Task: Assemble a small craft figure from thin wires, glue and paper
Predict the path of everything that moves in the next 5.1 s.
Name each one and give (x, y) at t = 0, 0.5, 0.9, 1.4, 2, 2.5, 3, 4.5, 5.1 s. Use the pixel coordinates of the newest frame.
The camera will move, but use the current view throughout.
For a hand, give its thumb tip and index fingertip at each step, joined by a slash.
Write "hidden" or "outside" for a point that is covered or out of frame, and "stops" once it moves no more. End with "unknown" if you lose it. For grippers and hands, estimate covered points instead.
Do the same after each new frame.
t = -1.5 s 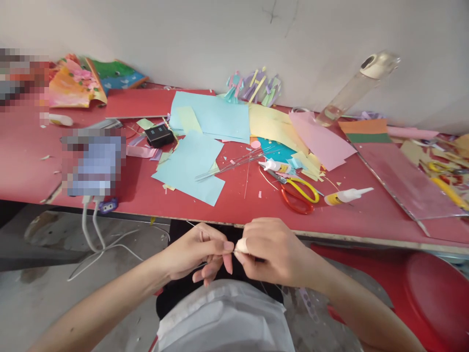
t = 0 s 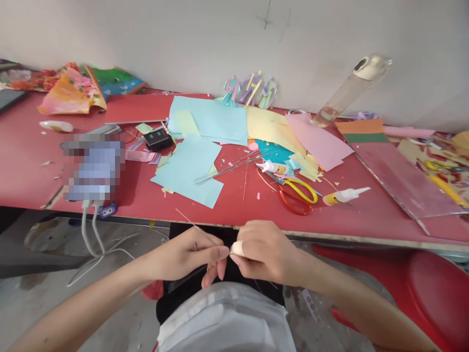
thin twisted wire figure frame: (229, 253) (234, 241) (231, 241) (231, 244) (232, 246) (230, 251) (236, 234) (236, 228) (233, 245)
left hand: (230, 249)/(223, 284) (214, 240)/(217, 282) (226, 241)/(226, 246) (224, 243)/(230, 254) (231, 245)/(225, 264) (230, 246)/(224, 270) (223, 255)/(226, 267) (218, 245)/(228, 275) (229, 249)/(224, 256)
right hand: (235, 254)/(242, 268) (240, 241)/(243, 254) (236, 231)/(238, 253) (235, 233)/(238, 255) (232, 248)/(238, 260) (240, 249)/(244, 257) (240, 233)/(238, 246) (239, 227)/(240, 242) (231, 242)/(238, 259)

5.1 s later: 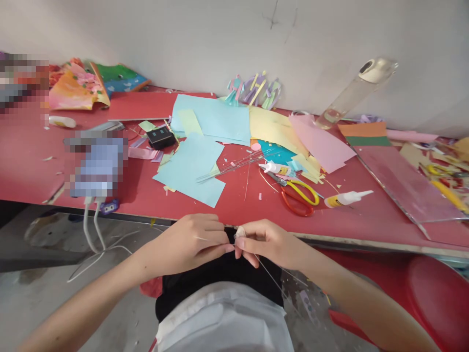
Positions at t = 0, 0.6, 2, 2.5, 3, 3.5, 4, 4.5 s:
thin twisted wire figure frame: (234, 244) (231, 258) (234, 241) (233, 247) (234, 252) (233, 248) (233, 252) (228, 255)
left hand: (231, 248)/(225, 255) (232, 253)/(219, 286) (205, 247)/(215, 240) (218, 255)/(228, 251) (224, 252)/(229, 249) (220, 253)/(228, 249) (220, 261)/(227, 253) (225, 251)/(224, 265)
right hand: (233, 242)/(239, 258) (242, 261)/(241, 262) (237, 236)/(241, 255) (239, 242)/(239, 260) (237, 244)/(239, 265) (238, 233)/(237, 262) (234, 246)/(236, 266) (234, 253)/(237, 260)

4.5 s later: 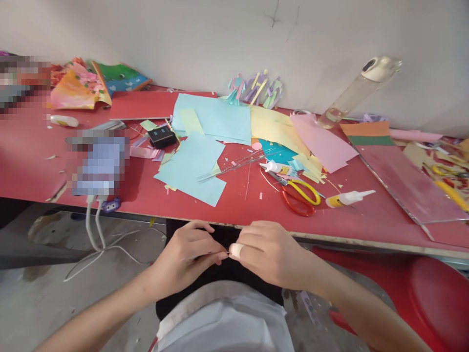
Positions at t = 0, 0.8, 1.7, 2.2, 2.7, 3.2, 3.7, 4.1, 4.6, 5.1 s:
thin twisted wire figure frame: (229, 254) (233, 238) (235, 249) (238, 270) (239, 268) (234, 229) (235, 230) (235, 230) (245, 241) (249, 231)
left hand: (225, 250)/(225, 264) (201, 237)/(217, 256) (226, 253)/(232, 260) (232, 290)/(238, 303) (233, 275)/(246, 290) (230, 225)/(228, 234) (225, 241)/(235, 235) (220, 233)/(224, 240) (235, 244)/(238, 251) (242, 231)/(238, 248)
right hand: (235, 252)/(238, 259) (246, 237)/(245, 253) (235, 244)/(238, 260) (236, 271)/(246, 290) (239, 266)/(244, 282) (240, 236)/(247, 251) (239, 229)/(240, 242) (260, 230)/(240, 231) (260, 244)/(256, 243) (260, 228)/(254, 217)

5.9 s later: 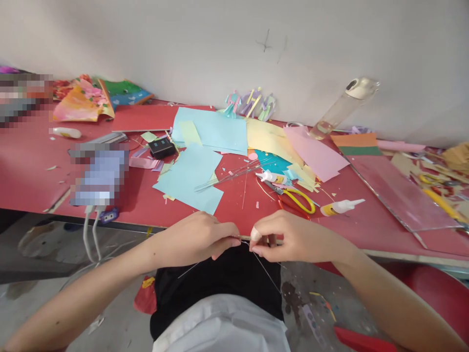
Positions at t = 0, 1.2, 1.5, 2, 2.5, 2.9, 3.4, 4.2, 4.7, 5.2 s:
thin twisted wire figure frame: (245, 242) (244, 222) (247, 231) (245, 249) (246, 252) (244, 254) (242, 241) (236, 228) (236, 232) (235, 235)
left hand: (237, 241)/(233, 247) (237, 226)/(240, 230) (237, 235)/(239, 240) (245, 247)/(242, 267) (238, 254)/(234, 261) (235, 253)/(234, 265) (236, 238)/(235, 255) (193, 219)/(204, 222) (197, 235)/(209, 225) (212, 240)/(226, 236)
right hand: (257, 251)/(257, 258) (262, 229)/(249, 242) (258, 220)/(257, 243) (259, 246)/(255, 259) (258, 243)/(254, 253) (252, 252)/(266, 262) (257, 243)/(264, 250) (266, 235)/(265, 243) (265, 240)/(265, 247) (264, 247)/(259, 252)

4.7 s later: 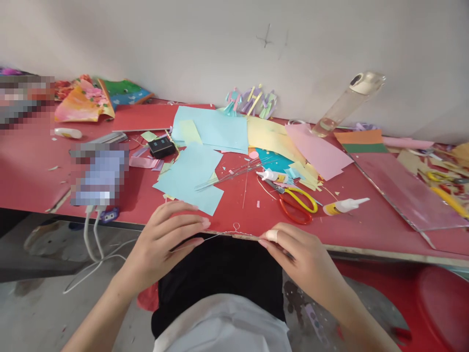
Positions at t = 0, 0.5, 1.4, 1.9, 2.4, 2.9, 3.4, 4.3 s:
thin twisted wire figure frame: (236, 232) (235, 235) (233, 250) (227, 251) (225, 245) (227, 243) (229, 246) (226, 254)
left hand: (196, 235)/(208, 225) (211, 241)/(225, 236) (212, 262)/(237, 260) (210, 254)/(226, 257) (205, 246)/(220, 250) (204, 249)/(222, 250) (205, 257)/(226, 255) (215, 234)/(226, 240)
right hand: (266, 240)/(266, 247) (265, 247)/(260, 252) (258, 247)/(250, 248) (254, 254)/(243, 255) (252, 250)/(246, 252) (261, 241)/(255, 233) (258, 250)/(247, 230) (250, 248)/(240, 245)

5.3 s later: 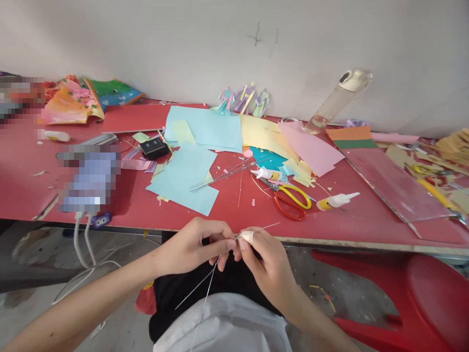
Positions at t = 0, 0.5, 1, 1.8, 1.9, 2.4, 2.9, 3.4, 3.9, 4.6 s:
thin twisted wire figure frame: (236, 240) (235, 236) (223, 228) (236, 238) (236, 239) (238, 243) (240, 245) (230, 244) (224, 246) (229, 252)
left hand: (237, 242)/(234, 256) (235, 238)/(232, 250) (227, 207)/(225, 222) (237, 226)/(236, 247) (235, 226)/(233, 250) (238, 232)/(236, 255) (241, 237)/(236, 260) (229, 228)/(228, 254) (230, 231)/(224, 259) (235, 241)/(222, 265)
right hand: (242, 240)/(239, 258) (238, 236)/(235, 256) (255, 257)/(246, 249) (248, 250)/(242, 244) (246, 250)/(240, 244) (250, 248)/(244, 252) (250, 242)/(246, 253) (245, 246)/(235, 254) (263, 255)/(263, 239) (247, 256)/(238, 243)

